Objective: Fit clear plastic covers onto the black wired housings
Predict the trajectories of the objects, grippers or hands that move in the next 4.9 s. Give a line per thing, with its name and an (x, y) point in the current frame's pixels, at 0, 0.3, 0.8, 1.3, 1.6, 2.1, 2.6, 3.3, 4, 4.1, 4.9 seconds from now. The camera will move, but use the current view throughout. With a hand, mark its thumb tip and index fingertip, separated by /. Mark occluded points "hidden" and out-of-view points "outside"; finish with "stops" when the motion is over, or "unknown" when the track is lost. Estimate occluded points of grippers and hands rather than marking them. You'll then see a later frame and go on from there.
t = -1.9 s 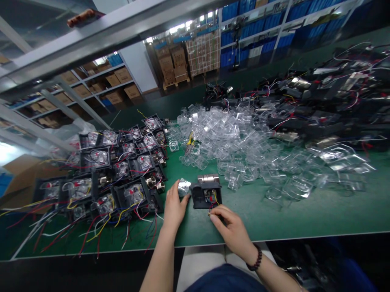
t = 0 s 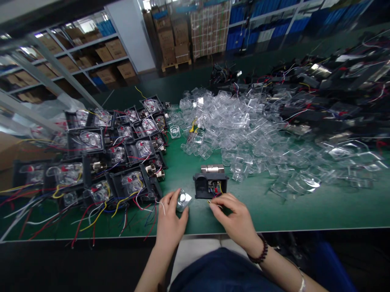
clear plastic cover: (183, 200) (178, 199) (178, 199) (178, 199) (178, 199) (178, 199) (178, 199) (178, 199) (178, 199) (178, 199) (171, 200)
left hand: (184, 206)/(181, 190) (204, 211)/(212, 204) (200, 203)/(205, 205) (201, 202)/(205, 206) (202, 204)/(206, 197) (206, 206)/(211, 199) (202, 201)/(207, 205) (206, 203)/(206, 210) (206, 207)/(209, 211) (206, 204)/(206, 212) (178, 198)/(169, 185)

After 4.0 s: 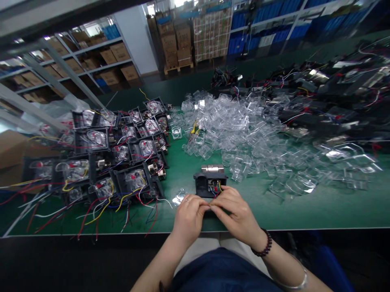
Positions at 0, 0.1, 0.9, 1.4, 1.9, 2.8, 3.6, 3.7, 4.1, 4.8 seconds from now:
clear plastic cover: (179, 197) (179, 197) (173, 197) (194, 205) (204, 207) (207, 208) stops
left hand: (206, 204)/(208, 208) (206, 202)/(206, 209) (179, 195)/(170, 182) (197, 209)/(186, 186) (211, 222)/(199, 192) (212, 221)/(200, 192) (208, 220)/(198, 192) (208, 220)/(199, 192) (207, 221)/(198, 193) (211, 220)/(199, 189)
right hand: (212, 206)/(209, 210) (212, 206)/(208, 210) (215, 202)/(212, 206) (215, 200)/(212, 204) (210, 202)/(207, 204) (213, 203)/(207, 202) (216, 203)/(204, 200) (216, 203)/(204, 200) (216, 204)/(203, 199) (216, 201)/(214, 203)

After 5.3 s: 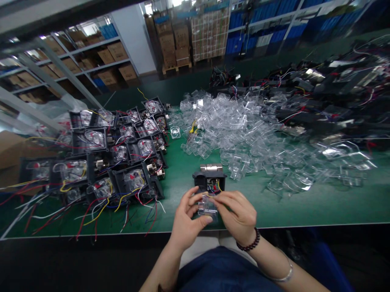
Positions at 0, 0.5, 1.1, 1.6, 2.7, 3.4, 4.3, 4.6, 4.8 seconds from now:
clear plastic cover: (207, 206) (206, 205) (206, 205) (206, 205) (212, 217) (217, 212) (212, 192) stops
left hand: (212, 219)/(198, 189) (208, 216)/(196, 188) (212, 217)/(198, 188) (213, 216)/(197, 188) (207, 209)/(212, 207) (223, 217)/(210, 197) (211, 194)/(214, 182) stops
right hand: (214, 199)/(213, 201) (215, 201)/(209, 200) (213, 197)/(216, 202) (212, 197)/(212, 200) (215, 218)/(212, 205) (227, 211)/(222, 207) (238, 235)/(231, 236) (220, 205)/(214, 206) (221, 207)/(215, 211)

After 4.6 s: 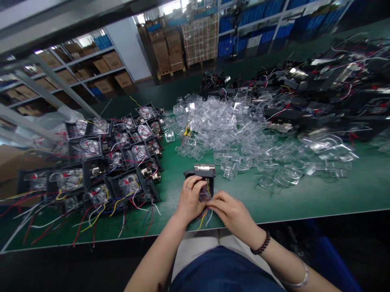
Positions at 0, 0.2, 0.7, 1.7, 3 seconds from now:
left hand: (205, 195)/(206, 183) (204, 194)/(206, 183) (205, 193)/(205, 178) (198, 191)/(185, 172) (198, 187)/(189, 172)
right hand: (212, 204)/(207, 205) (212, 206)/(208, 211) (221, 206)/(213, 200) (204, 194)/(209, 176) (209, 191)/(211, 178)

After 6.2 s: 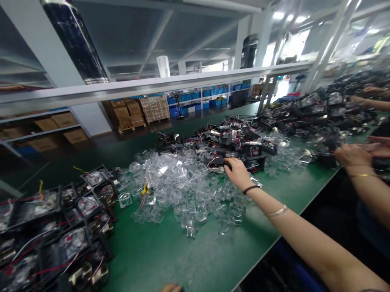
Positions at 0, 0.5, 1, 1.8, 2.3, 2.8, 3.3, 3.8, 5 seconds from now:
black wired housing with metal cylinder: (219, 165) (215, 159) (189, 198) (155, 264) (155, 261) (148, 266) (150, 267) (150, 266) (148, 264)
right hand: (227, 167)/(224, 162) (220, 155)/(217, 153) (213, 185)/(206, 181) (181, 288)/(176, 286) outside outside outside outside (166, 289)/(170, 280)

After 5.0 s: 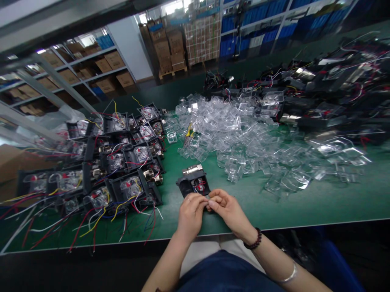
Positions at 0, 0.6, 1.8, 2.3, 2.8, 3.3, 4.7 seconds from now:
clear plastic cover: (232, 174) (232, 174) (236, 173) (220, 179) (202, 198) (195, 201) (195, 213)
left hand: (204, 200)/(208, 202) (203, 204)/(209, 193) (233, 181)/(240, 168) (232, 180)/(226, 177) (193, 201)/(194, 191) (196, 207)/(187, 191) (202, 214)/(201, 201)
right hand: (207, 202)/(209, 198) (210, 199)/(207, 203) (213, 200)/(210, 200) (214, 199)/(209, 199) (213, 201)/(208, 201) (206, 204)/(205, 207) (197, 211)/(194, 212)

